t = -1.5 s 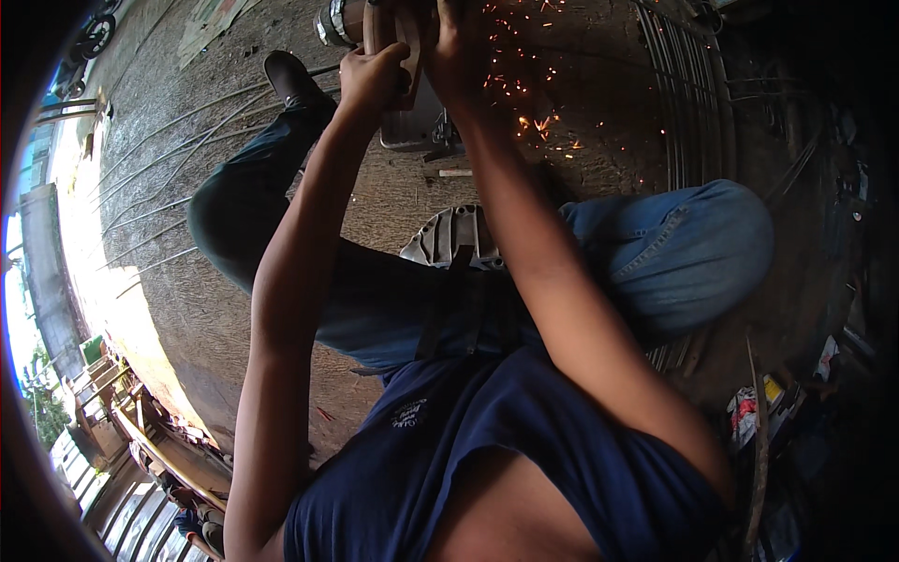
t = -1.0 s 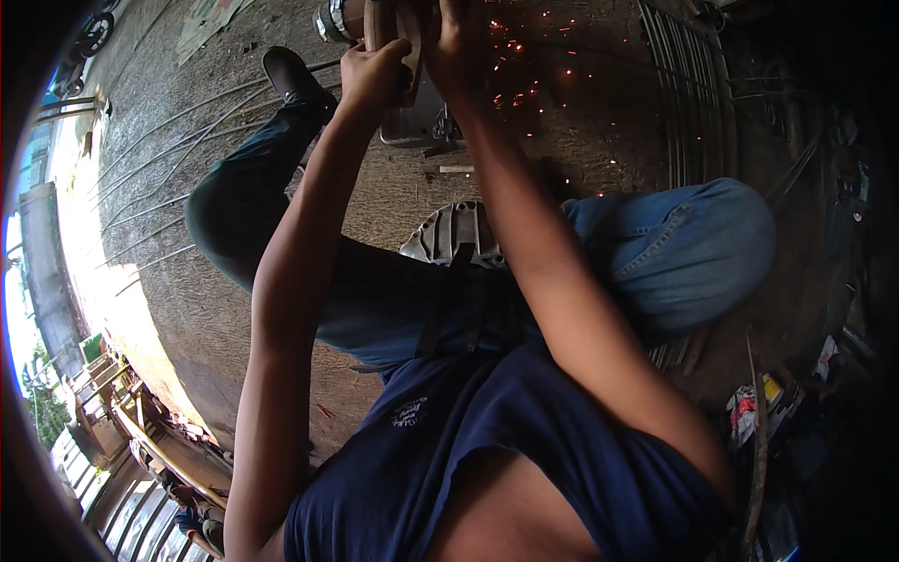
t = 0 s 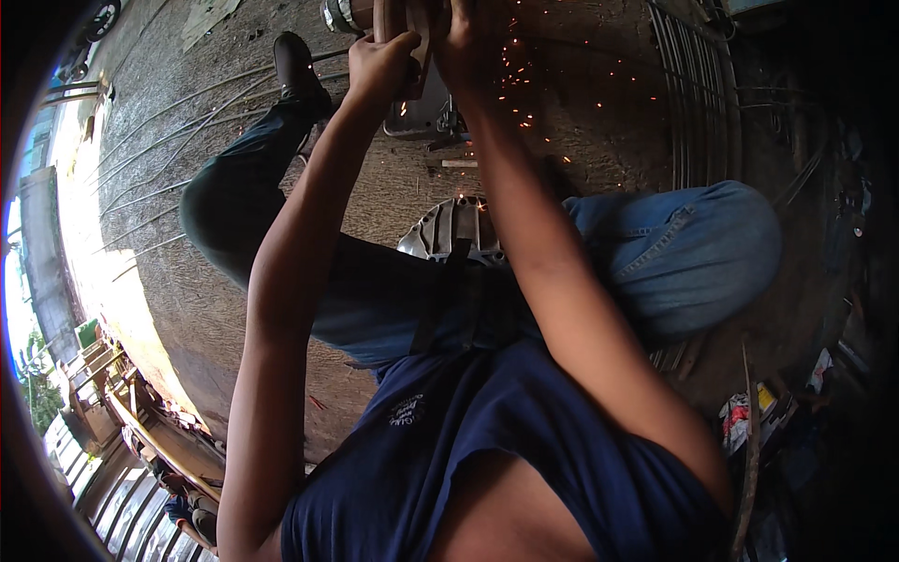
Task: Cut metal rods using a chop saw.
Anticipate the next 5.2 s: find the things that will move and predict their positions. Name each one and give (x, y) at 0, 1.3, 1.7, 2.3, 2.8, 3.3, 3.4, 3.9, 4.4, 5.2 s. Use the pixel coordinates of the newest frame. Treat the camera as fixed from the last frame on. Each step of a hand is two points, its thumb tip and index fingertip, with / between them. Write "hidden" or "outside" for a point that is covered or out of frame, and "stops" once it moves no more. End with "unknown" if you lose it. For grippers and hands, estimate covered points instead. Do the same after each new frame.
red chop saw head: (407, 22) outside outside outside outside outside outside outside outside outside
U-shaped metal rod: hidden (611, 50) (670, 75) (685, 99) (712, 130) (720, 162) (725, 166) (727, 172) (727, 172) (737, 194)
left hand: (417, 38)/(408, 48) outside outside outside outside outside outside outside outside outside

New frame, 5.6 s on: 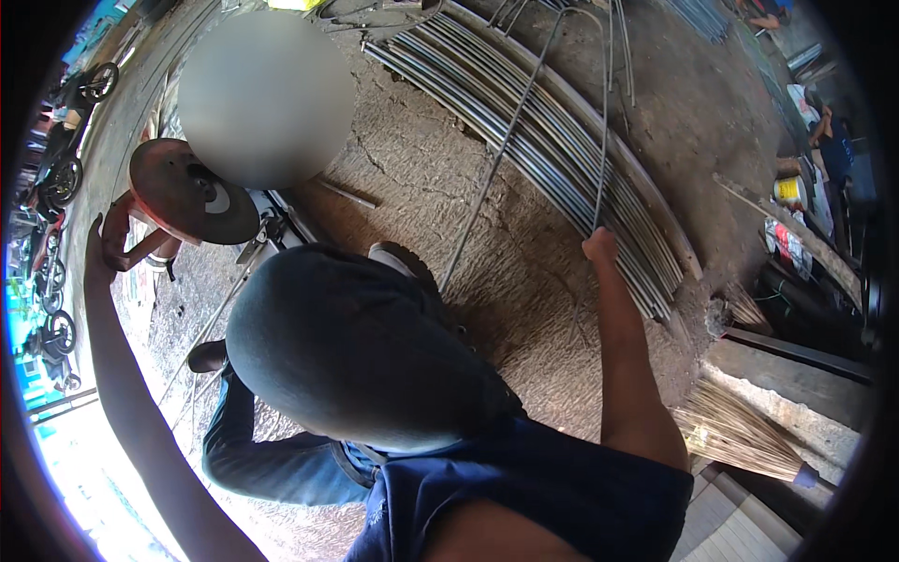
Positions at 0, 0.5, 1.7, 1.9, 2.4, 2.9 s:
U-shaped metal rod: (605, 119) (610, 153) (608, 121) (607, 130) (592, 105) (592, 94)
left hand: (102, 215)/(117, 216) (92, 318)/(84, 302) (422, 200)/(406, 201) (450, 194)/(434, 191) (441, 184)/(434, 204) (430, 183)/(426, 202)
right hand: (587, 243)/(597, 242) (587, 244)/(600, 248) (584, 221)/(583, 228) (577, 232)/(571, 244) (560, 225)/(554, 237) (564, 221)/(551, 233)

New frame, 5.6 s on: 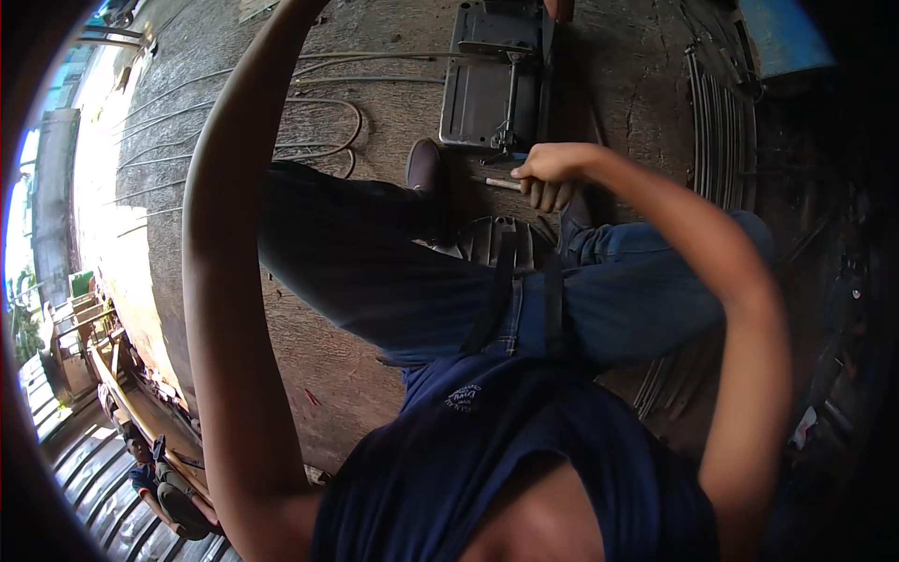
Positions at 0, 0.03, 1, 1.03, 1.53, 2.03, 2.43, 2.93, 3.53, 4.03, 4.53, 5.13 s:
long single metal rod: (316, 65) (316, 65) (316, 65) (316, 65) (316, 65) (316, 65) (316, 65) (316, 65) (316, 65) (338, 38) (340, 39) (323, 52)
saw vise crank handle: (506, 159) (506, 159) (508, 164) (509, 164) (510, 158) (505, 159) (499, 159) (505, 164) (511, 165) (507, 177) (503, 179) (506, 172)
left hand: outside outside (470, 78)/(447, 62) (469, 81)/(445, 64) (462, 79)/(445, 56) (465, 79)/(449, 59) (455, 86)/(437, 63) (455, 87)/(437, 64) (436, 80)/(422, 93) (421, 53)/(431, 57) (414, 52)/(413, 60) (380, 53)/(380, 58)
right hand: (520, 166)/(528, 184) (513, 173)/(523, 192) (544, 158)/(521, 163) (545, 160)/(519, 161) (492, 160)/(508, 160) (517, 166)/(501, 164) (533, 162)/(524, 167) (536, 157)/(521, 161) (545, 162)/(535, 165) (550, 183)/(543, 187) (549, 185)/(544, 189) (537, 168)/(524, 165)

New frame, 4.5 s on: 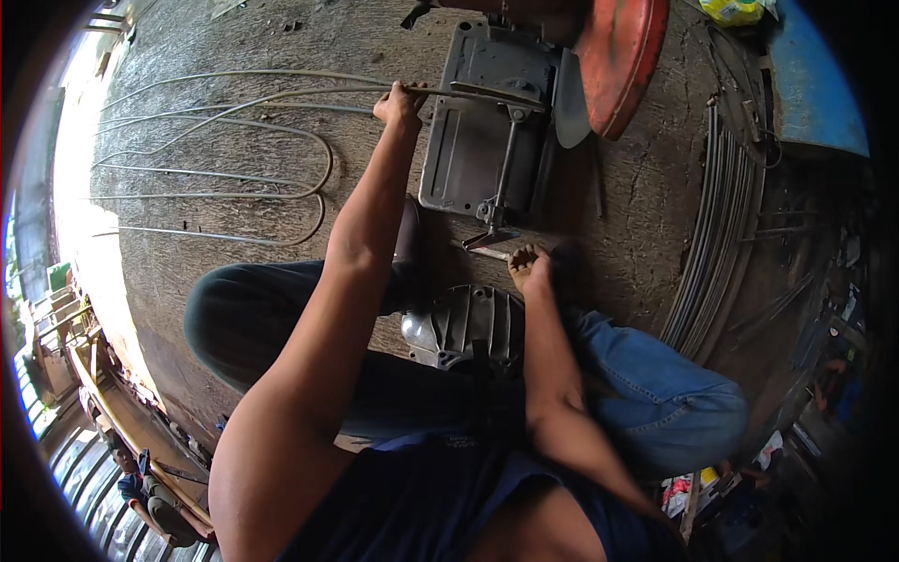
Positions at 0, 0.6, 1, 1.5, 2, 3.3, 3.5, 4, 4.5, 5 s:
long single metal rod: (298, 93) (283, 96) (241, 110) (224, 116) (194, 116) (198, 63) stops
U-shaped metal rod: (329, 157) (329, 157) (329, 157) (329, 157) (329, 157) (314, 152) (301, 151) (228, 122) (232, 177) (244, 127)
left hand: (397, 81)/(396, 88) (358, 78)/(358, 83) (325, 84)/(329, 85) (280, 93)/(286, 93) (215, 78)/(226, 76) (334, 174)/(326, 179) (321, 173)/(314, 178) (256, 125)/(246, 135) (282, 172)/(275, 176) (285, 152)/(280, 149)
right hand: (535, 242)/(529, 246) (524, 226)/(511, 221) (543, 229)/(536, 233) (532, 237)/(526, 240) (536, 236)/(530, 237) (533, 246)/(529, 250) (530, 247)/(525, 251) (515, 244)/(510, 251) (375, 192)/(388, 214) (283, 104)/(283, 110)

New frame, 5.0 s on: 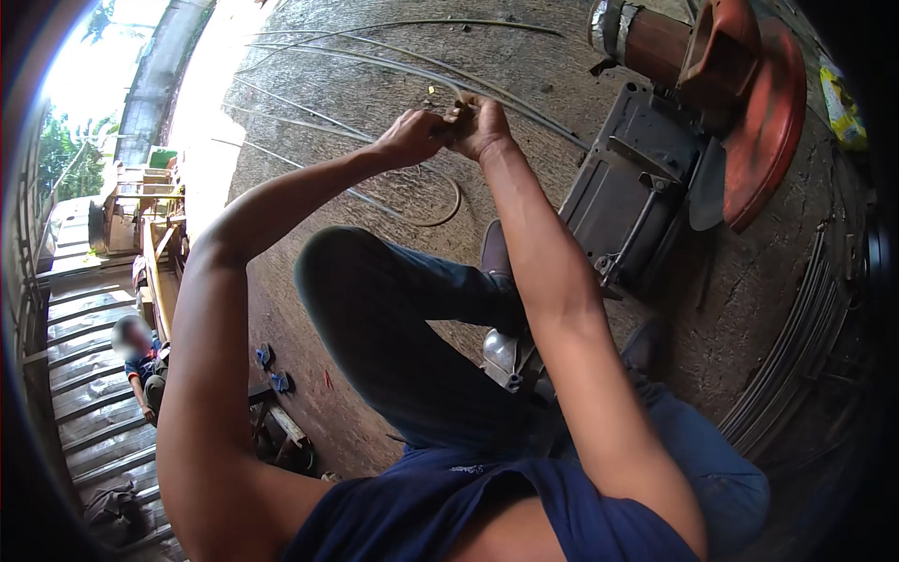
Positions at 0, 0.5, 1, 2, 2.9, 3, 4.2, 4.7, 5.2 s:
U-shaped metal rod: (458, 98) (580, 202) (572, 219) (584, 233) (586, 236) (585, 235) (653, 247) (694, 268) (728, 294)
left hand: (452, 139)/(447, 134) (512, 250)/(515, 222) (481, 235)/(458, 229) (495, 237)/(474, 230) (496, 240)/(475, 233) (495, 240)/(475, 233) (561, 245)/(538, 241) (599, 265)/(581, 260) (637, 294)/(628, 285)
right hand: (462, 97)/(460, 102) (583, 196)/(592, 215) (579, 213)/(568, 220) (618, 164)/(636, 147) (644, 170)/(649, 168) (643, 169)/(648, 167) (665, 226)/(650, 222) (700, 239)/(689, 239) (733, 267)/(725, 266)

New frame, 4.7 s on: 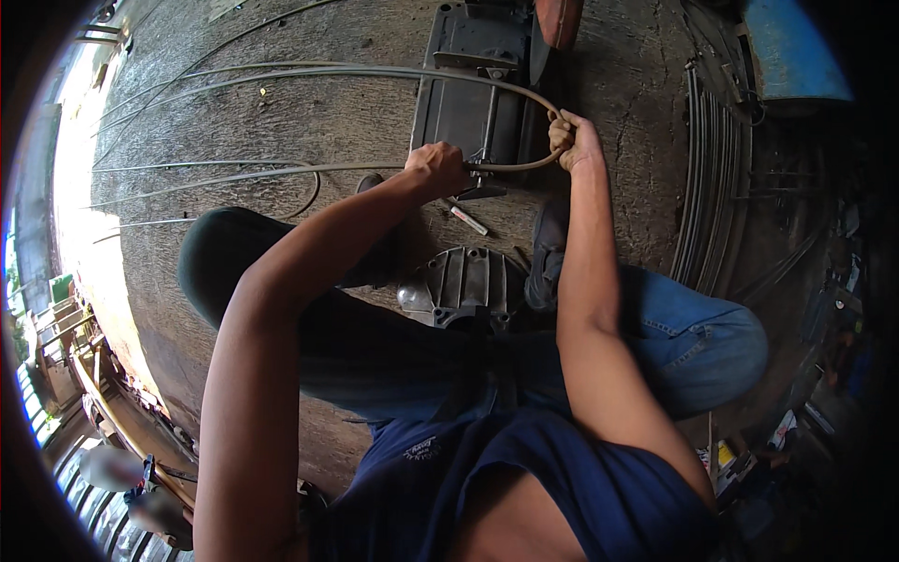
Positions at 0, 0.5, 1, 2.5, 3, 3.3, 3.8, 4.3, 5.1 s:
U-shaped metal rod: (565, 133) (612, 145) (624, 153) (650, 150) (650, 140) (647, 144) (647, 148) (641, 141) (642, 142)
left hand: (467, 169)/(448, 173) (517, 179)/(505, 177) (494, 160)/(462, 149) (382, 56)/(376, 43) (380, 51)/(376, 40) (378, 57)/(375, 45) (395, 53)/(376, 26) (448, 229)/(449, 197) (474, 198)/(452, 190)
right hand: (561, 109)/(549, 113) (608, 122)/(598, 123) (620, 127)/(611, 134) (652, 137)/(643, 140) (651, 127)/(644, 131) (649, 132)/(642, 136) (645, 128)/(638, 132) (642, 118)/(635, 125) (642, 119)/(635, 125)

